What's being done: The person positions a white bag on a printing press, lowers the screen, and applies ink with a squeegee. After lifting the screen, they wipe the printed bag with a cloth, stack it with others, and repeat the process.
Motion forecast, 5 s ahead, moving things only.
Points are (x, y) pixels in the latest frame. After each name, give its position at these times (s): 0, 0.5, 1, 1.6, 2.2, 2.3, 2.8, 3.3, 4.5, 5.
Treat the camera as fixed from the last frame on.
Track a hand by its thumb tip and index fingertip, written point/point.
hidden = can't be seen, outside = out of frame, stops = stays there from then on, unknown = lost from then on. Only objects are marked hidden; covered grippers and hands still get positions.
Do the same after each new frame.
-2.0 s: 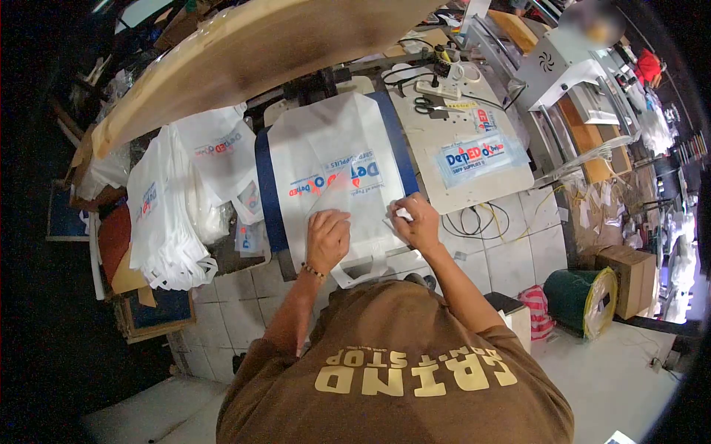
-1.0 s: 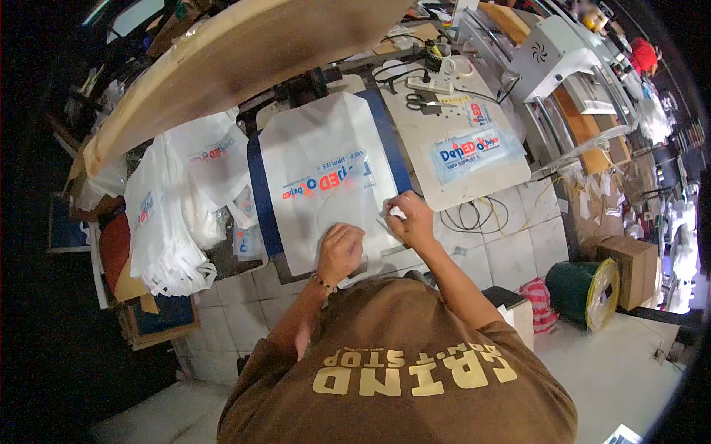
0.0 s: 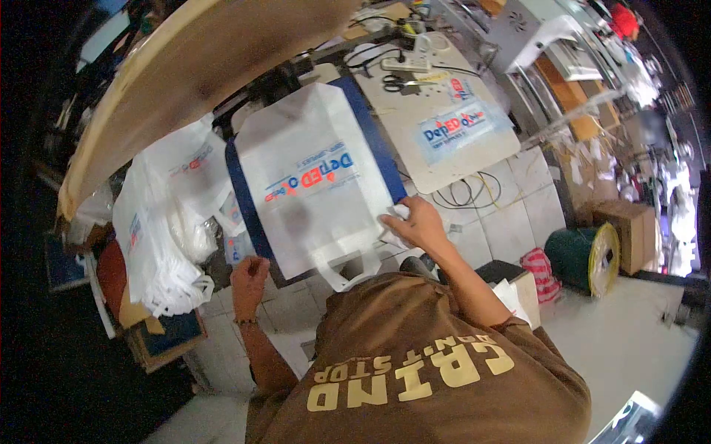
white printed tote bag: (309, 178) (454, 205) (569, 362) (522, 334) (526, 332) (522, 330) (519, 322) stops
white printed tote bag: (139, 231) (139, 231) (139, 231) (139, 231) (139, 231) (139, 231) (139, 231) (139, 231) (137, 232) (124, 259)
crumpled white cloth: (396, 220) (473, 273) (503, 376) (463, 317) (460, 311) (457, 310) (454, 321) (414, 281) outside (373, 253)
left hand: (272, 265)/(263, 260) (350, 206)/(349, 189) (544, 292)/(552, 288) (477, 308)/(483, 301) (454, 284)/(455, 274) (452, 283)/(452, 273) (441, 283)/(430, 276) (417, 293)/(414, 283) (156, 253)/(149, 249) (131, 277)/(123, 264)
right hand: (386, 216)/(400, 202) (464, 272)/(469, 258) (513, 369)/(523, 369) (475, 320)/(471, 324) (472, 312)/(465, 314) (468, 311)/(461, 311) (469, 306)/(464, 308) (432, 252)/(415, 252) unknown

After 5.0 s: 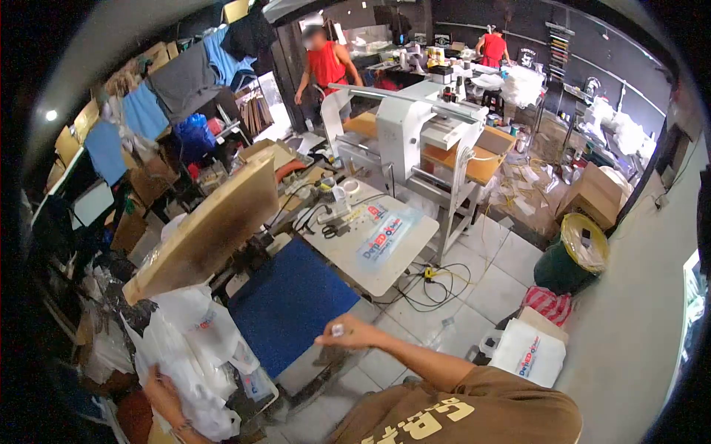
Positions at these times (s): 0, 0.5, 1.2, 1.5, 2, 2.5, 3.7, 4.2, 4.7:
white printed tote bag: (161, 361) (313, 370) (296, 323) (301, 313) (285, 313) (269, 293) hidden hidden hidden
crumpled white cloth: (338, 330) (349, 316) (361, 300) (363, 302) (356, 296) (360, 301) (305, 346) (313, 339) (386, 297)
heat press upper platen with handle: (209, 228) (209, 228) (209, 228) (209, 228) (209, 228) (209, 228) (294, 298) (308, 295) (338, 287)
clear transfer film: hidden hidden (296, 320) (301, 312) (283, 312) (267, 292) hidden hidden hidden
left hand: (166, 376)/(159, 368) (346, 340)/(347, 336) (279, 369)/(266, 369) (287, 355)/(269, 350) (274, 355)/(267, 353) (227, 310)/(225, 282) (351, 362)/(334, 353) (340, 355)/(323, 349) (397, 296)/(394, 280)
right hand: (317, 338)/(328, 341) (326, 328)/(329, 342) (348, 300)/(348, 304) (350, 304)/(355, 306) (336, 302)/(348, 292) (345, 309)/(352, 298) (297, 348)/(298, 331) (309, 339)/(306, 331) (401, 281)/(383, 280)

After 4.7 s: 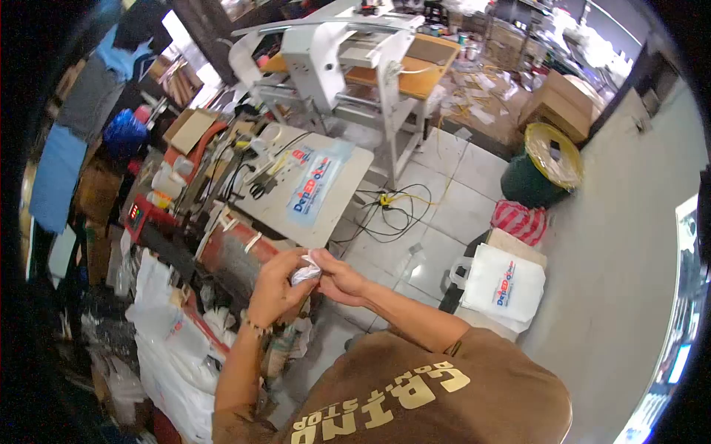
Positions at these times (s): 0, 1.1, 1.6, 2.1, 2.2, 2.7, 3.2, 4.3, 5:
crumpled white cloth: (307, 270) (279, 172) (298, 172) stops
heat press upper platen with handle: (239, 283) hidden hidden hidden (258, 328) (260, 339) stops
left hand: (310, 274)/(301, 256) (278, 175)/(267, 160) (274, 232)/(269, 216) unknown
right hand: (315, 250)/(298, 251) (459, 307)/(461, 312) (439, 298)/(441, 300) unknown

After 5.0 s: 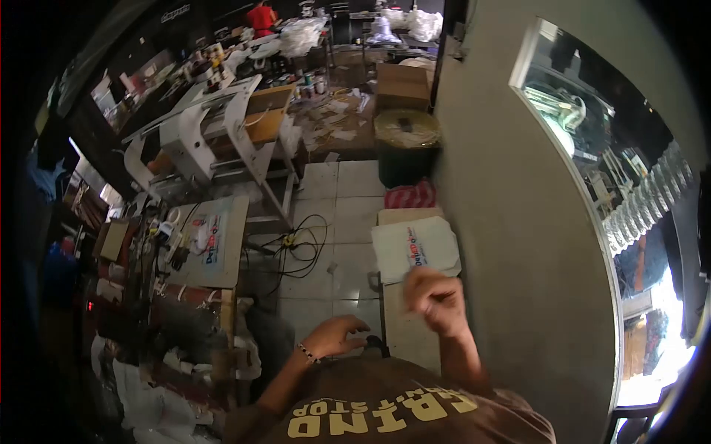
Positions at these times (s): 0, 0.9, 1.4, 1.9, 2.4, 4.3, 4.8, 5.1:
crumpled white cloth: (203, 234) (203, 234) (203, 234) (203, 234) (203, 234) (203, 234) (201, 241) (185, 224)
heat press upper platen with handle: (183, 333) (167, 356) (170, 346) (181, 341) (181, 344) (98, 323) (94, 329) (94, 329)
left hand: (363, 340)/(366, 323) (166, 345)/(159, 342) (162, 338)/(151, 338) (162, 339)/(154, 353) (158, 341)/(154, 355) (191, 356)/(176, 362) (215, 362)/(210, 362) (205, 350)/(195, 351)
right hand: (418, 307)/(409, 307) (189, 395)/(191, 377) (208, 389)/(210, 370) (225, 387)/(219, 367) (215, 390)/(215, 366) (68, 172)/(71, 173) (209, 251)/(202, 239) (185, 236)/(182, 227)

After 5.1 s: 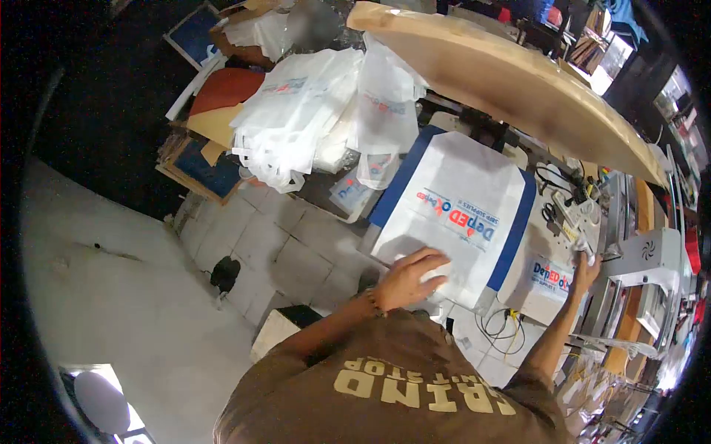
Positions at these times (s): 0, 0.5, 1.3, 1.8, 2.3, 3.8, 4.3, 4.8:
crumpled white cloth: (585, 255) (438, 212) (450, 195) (493, 242) (490, 226) (467, 239) (488, 234) (456, 200)
left hand: (444, 282)/(448, 262) (428, 212)/(443, 199) (445, 197)/(455, 194) (483, 228)/(495, 228) (482, 219)/(494, 216) (462, 226)/(471, 226) (484, 229)/(492, 225) (454, 201)/(460, 193)
right hand: (574, 252)/(584, 248) (477, 258)/(490, 240) (479, 254)/(504, 236) stops

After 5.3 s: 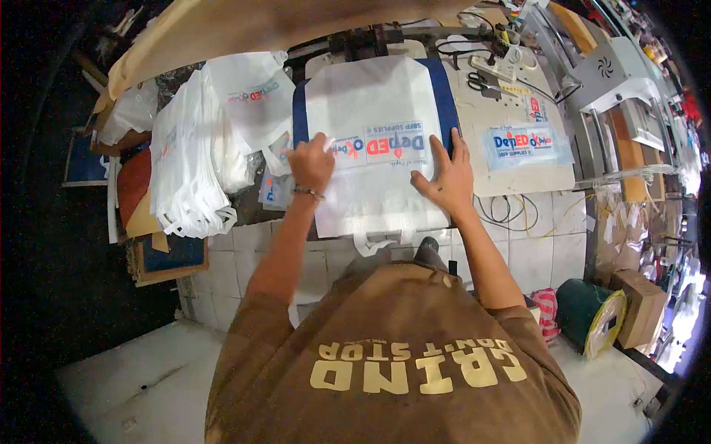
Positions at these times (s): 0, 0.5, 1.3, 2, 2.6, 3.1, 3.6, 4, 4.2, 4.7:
crumpled white cloth: (327, 144) (355, 152) (399, 143) (337, 142) (331, 144) (406, 208) stops
left hand: (337, 152)/(336, 145) (352, 156)/(352, 147) (396, 136)/(395, 130) (336, 144)/(332, 140) (345, 144)/(333, 140) (323, 147)/(317, 135) (326, 142)/(317, 131) (349, 165)/(352, 160) (354, 172)/(358, 167) (357, 171)/(355, 153)
right hand: (418, 173)/(437, 135) (419, 173)/(435, 136) (421, 173)/(438, 136) (419, 172)/(437, 135) (411, 171)/(429, 136) (402, 208)/(406, 194) (401, 207)/(405, 193) (404, 204)/(406, 194) (406, 205)/(406, 194) (403, 211)/(408, 194)

